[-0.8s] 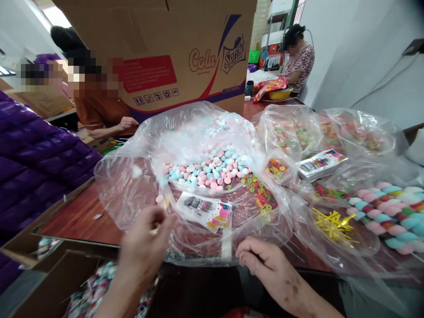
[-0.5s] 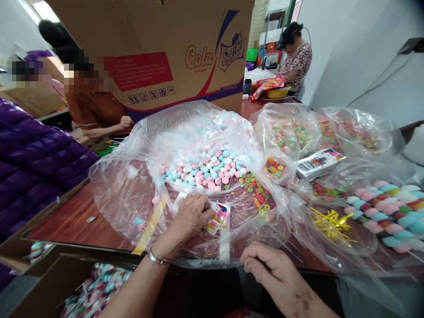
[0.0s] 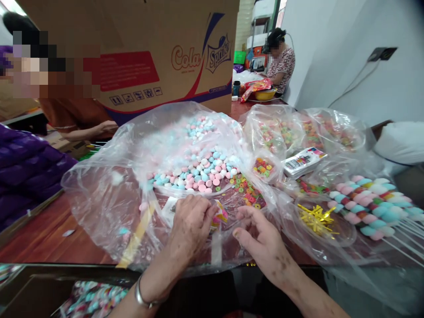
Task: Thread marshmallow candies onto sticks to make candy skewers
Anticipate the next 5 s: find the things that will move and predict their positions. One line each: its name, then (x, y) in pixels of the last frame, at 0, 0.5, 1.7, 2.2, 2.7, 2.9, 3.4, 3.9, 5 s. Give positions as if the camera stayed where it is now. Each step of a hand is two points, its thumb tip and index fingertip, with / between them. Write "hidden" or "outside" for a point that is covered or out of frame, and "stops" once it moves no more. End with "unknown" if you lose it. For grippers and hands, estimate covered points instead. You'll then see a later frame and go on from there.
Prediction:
clear printed candy wrapper: (216, 216) (246, 217) (244, 215) (245, 217) (239, 218) (242, 216) (238, 216) (239, 220) (244, 224)
pink and blue marshmallow skewer: hidden hidden hidden (378, 198) (366, 206) (312, 216) (298, 209) (289, 218) (295, 218)
left hand: (214, 207)/(211, 216) (239, 215)/(239, 219) (236, 216)/(235, 222) (239, 217)/(239, 223) (234, 214)/(234, 227) (237, 215)/(235, 229) (234, 214)/(238, 222) (238, 217)/(236, 230) (240, 222)/(240, 236)
right hand: (237, 230)/(236, 218) (256, 211)/(252, 219) outside outside outside (383, 237)/(365, 225) (364, 230)/(351, 222) (353, 233)/(339, 225) (361, 230)/(344, 221)

